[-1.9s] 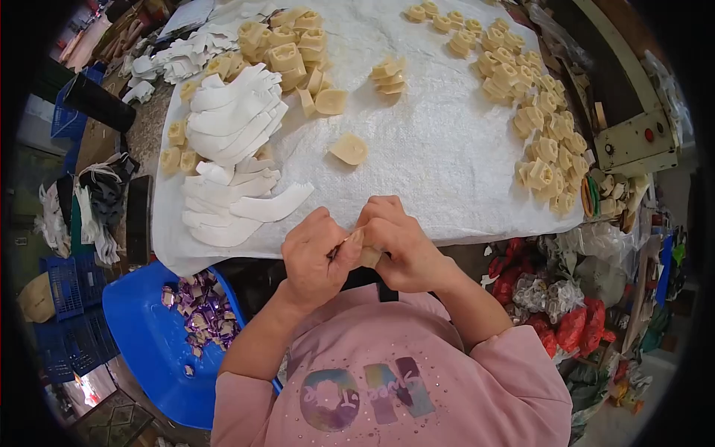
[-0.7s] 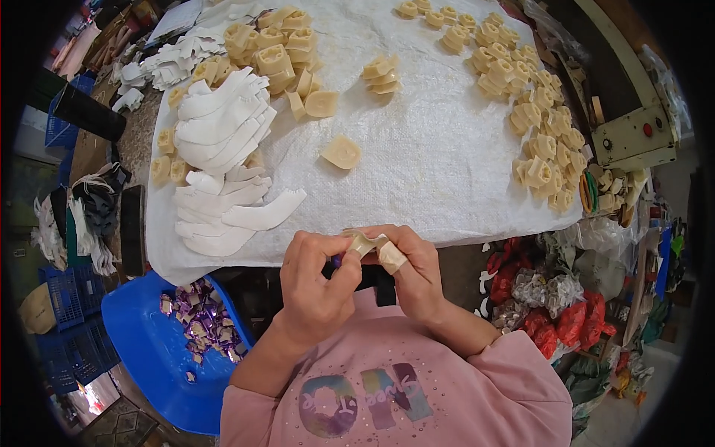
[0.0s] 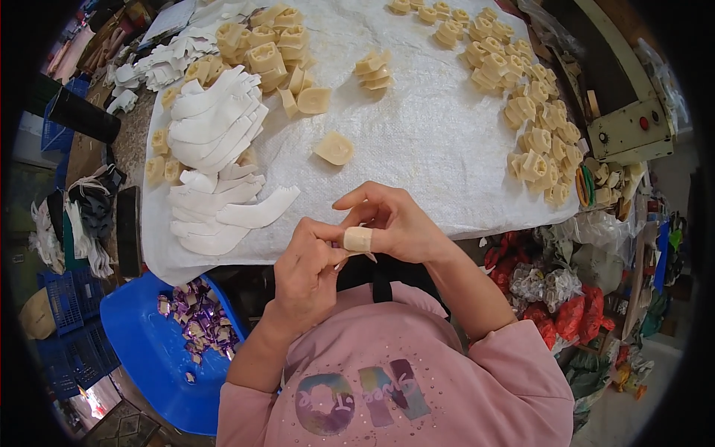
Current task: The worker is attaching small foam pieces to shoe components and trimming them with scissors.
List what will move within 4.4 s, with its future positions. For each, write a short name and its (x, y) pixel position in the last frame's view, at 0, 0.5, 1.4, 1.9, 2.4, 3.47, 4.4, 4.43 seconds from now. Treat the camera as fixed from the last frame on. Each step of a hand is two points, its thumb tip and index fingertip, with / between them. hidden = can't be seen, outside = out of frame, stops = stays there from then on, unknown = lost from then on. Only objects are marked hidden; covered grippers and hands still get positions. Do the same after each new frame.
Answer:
beige shoe heel with purple foil cover: (353, 247) (350, 230) (356, 227) (340, 243) (343, 257) (331, 233) (342, 246) (343, 246)
left hand: (346, 251)/(344, 253) (345, 234)/(339, 225) (345, 261)/(348, 241) (330, 242)/(328, 201) (321, 258)/(315, 205) (346, 266)/(305, 192) (359, 248)/(333, 223) (359, 246)/(332, 223)
right hand: (346, 248)/(333, 211) (357, 222)/(350, 212) (363, 244)/(354, 190) (341, 252)/(334, 217) (329, 256)/(318, 248) (340, 236)/(344, 218) (356, 224)/(337, 224) (354, 223)/(336, 221)

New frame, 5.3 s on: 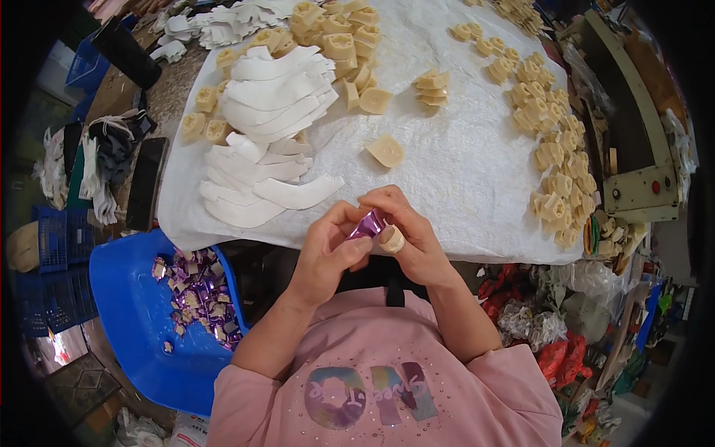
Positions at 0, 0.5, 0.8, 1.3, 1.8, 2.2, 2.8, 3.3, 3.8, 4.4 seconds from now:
beige shoe heel with purple foil cover: (366, 227) (209, 269) (189, 290) hidden hidden hidden hidden hidden hidden hidden
beige plastic shoe heel: (385, 152) (385, 152) (385, 152) (385, 152) (386, 146) (401, 169) (392, 230) (389, 225) (383, 216) (391, 235)
white-backed purple foil strip: (299, 194) (299, 194) (299, 194) (321, 200) (325, 195) (329, 201) (346, 205) (344, 210) (357, 217) (371, 233)
left hand: (365, 236)/(362, 220) (225, 268)/(203, 253) (202, 286)/(175, 274) (316, 219)/(331, 201) (312, 200)/(334, 188) (306, 205)/(333, 185) (348, 226)/(375, 195) (354, 232)/(372, 199) (354, 222)/(359, 212) (376, 239)/(373, 222)
right hand: (372, 234)/(361, 203) (338, 215)/(331, 187) (331, 200)/(319, 178) (375, 218)/(354, 195) (406, 160)/(393, 125) (415, 181)/(407, 155) (397, 229)/(405, 216) (395, 223)/(407, 210) (401, 233)/(395, 223) (391, 244)/(390, 234)

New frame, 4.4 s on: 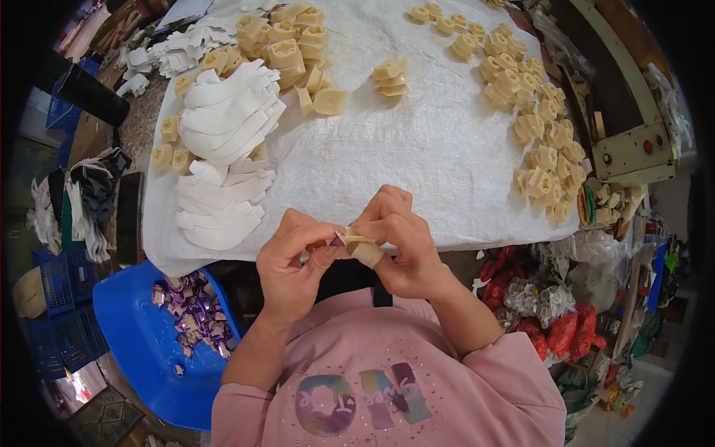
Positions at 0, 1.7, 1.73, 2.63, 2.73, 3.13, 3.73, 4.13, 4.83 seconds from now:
white-backed purple foil strip: (337, 239) (338, 259) (335, 258) (321, 234) (331, 237) (335, 236) (348, 236) (332, 232) (326, 230)
left hand: (340, 246)/(336, 229) (351, 256)/(353, 255) (348, 254)/(350, 252) (342, 236)/(334, 228) (349, 236)/(341, 226) (356, 235)/(349, 230) (349, 272)/(352, 241) (338, 245)/(341, 203) (323, 238)/(321, 197)
right hand: (360, 247)/(355, 239) (379, 242)/(356, 234) (376, 243)/(355, 235) (367, 223)/(357, 203) (367, 231)/(359, 214) (370, 229)/(367, 218) (367, 249)/(362, 201) (350, 256)/(342, 223) (347, 247)/(324, 225)

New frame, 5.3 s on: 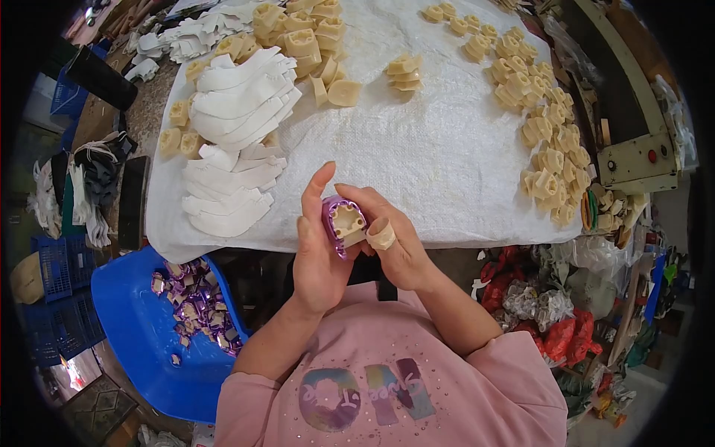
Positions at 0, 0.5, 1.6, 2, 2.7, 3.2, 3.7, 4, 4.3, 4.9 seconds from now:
beige plastic shoe heel: (346, 222) (360, 218) (359, 226) (350, 223) (343, 219) (236, 251) hidden hidden hidden hidden
white-backed purple foil strip: (332, 218) (362, 215) (366, 243) (349, 203) (345, 217) (234, 246) hidden hidden hidden hidden
left hand: (302, 214)/(330, 168) (374, 239)/(351, 193) (378, 230)/(350, 212) (367, 222)/(338, 210) (349, 232)/(338, 221) (234, 262)/(225, 254) (194, 261)/(179, 244) (196, 218)/(189, 196) (197, 217)/(189, 201) (195, 212)/(186, 208)
right hand: (365, 225)/(343, 196) (367, 222)/(366, 203) (375, 201)/(354, 200) (365, 204)/(350, 199) (351, 227)/(349, 209) (295, 222)/(280, 207) (238, 222)/(220, 214) (215, 218)/(207, 215) (215, 218)/(206, 218) (275, 212)/(256, 210)

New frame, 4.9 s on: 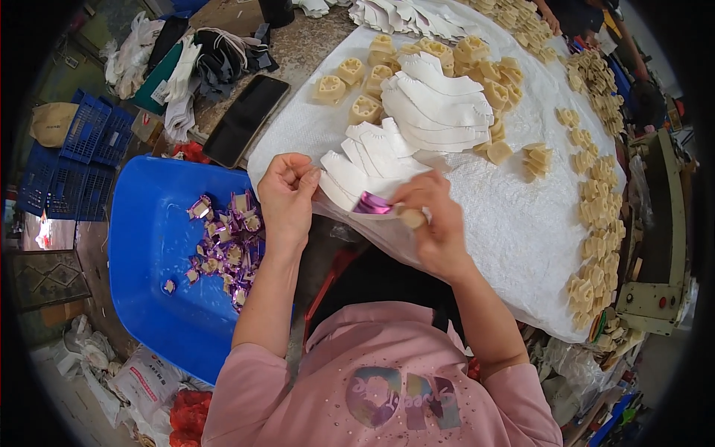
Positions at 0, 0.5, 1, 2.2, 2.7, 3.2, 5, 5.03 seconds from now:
white-backed purple foil strip: (375, 205) (505, 216) (447, 234) (500, 229) (458, 218) (449, 229) (464, 247) (464, 246)
beige plastic shoe heel: hidden hidden hidden (516, 200) (499, 244) (505, 260) (473, 250) (473, 249)
left hand: (320, 170)/(311, 159) (307, 176)/(309, 155) (444, 233)/(454, 219) (490, 225)/(492, 220) (451, 215)/(461, 209) (442, 221)/(453, 217) (459, 254)/(464, 242) (460, 253)/(466, 241)
right hand: (412, 216)/(408, 207) (531, 218)/(541, 219) (529, 200)/(545, 178) (508, 212)/(520, 195) (496, 253)/(500, 237) (499, 269)/(517, 250) (480, 276)/(482, 265) (479, 275)/(482, 266)

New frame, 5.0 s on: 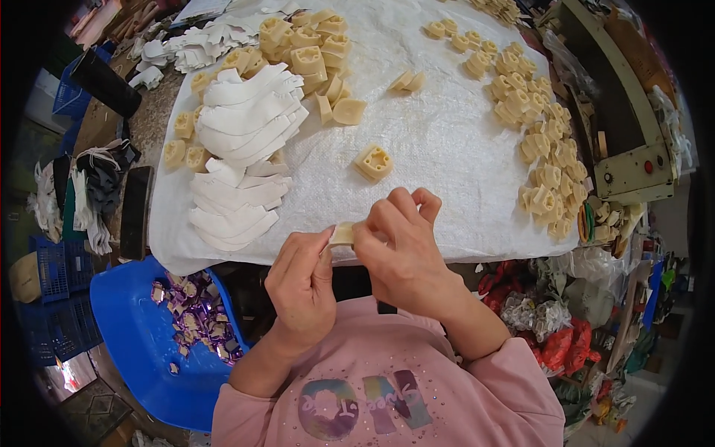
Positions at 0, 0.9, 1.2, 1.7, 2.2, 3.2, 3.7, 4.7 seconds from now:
white-backed purple foil strip: (333, 236) (352, 257) (326, 211) (374, 247) (366, 259) (356, 245) (371, 251) (343, 252)
beige plastic shoe heel: (345, 234) (358, 247) (315, 236) (361, 264) (359, 247) (373, 239) (369, 242) (359, 265)
left hand: (328, 247)/(332, 230) (356, 260)/(347, 258) (310, 253)/(311, 249) (355, 273)/(350, 276) (344, 258)/(349, 259) (366, 249)/(361, 240) (358, 247)/(354, 241) (332, 256)/(349, 204)
right hand: (373, 254)/(364, 247) (365, 261)/(356, 248) (351, 263)/(353, 239) (404, 247)/(379, 242) (373, 255)/(362, 238) (376, 240)/(371, 228) (378, 247)/(381, 231) (352, 231)/(334, 228)

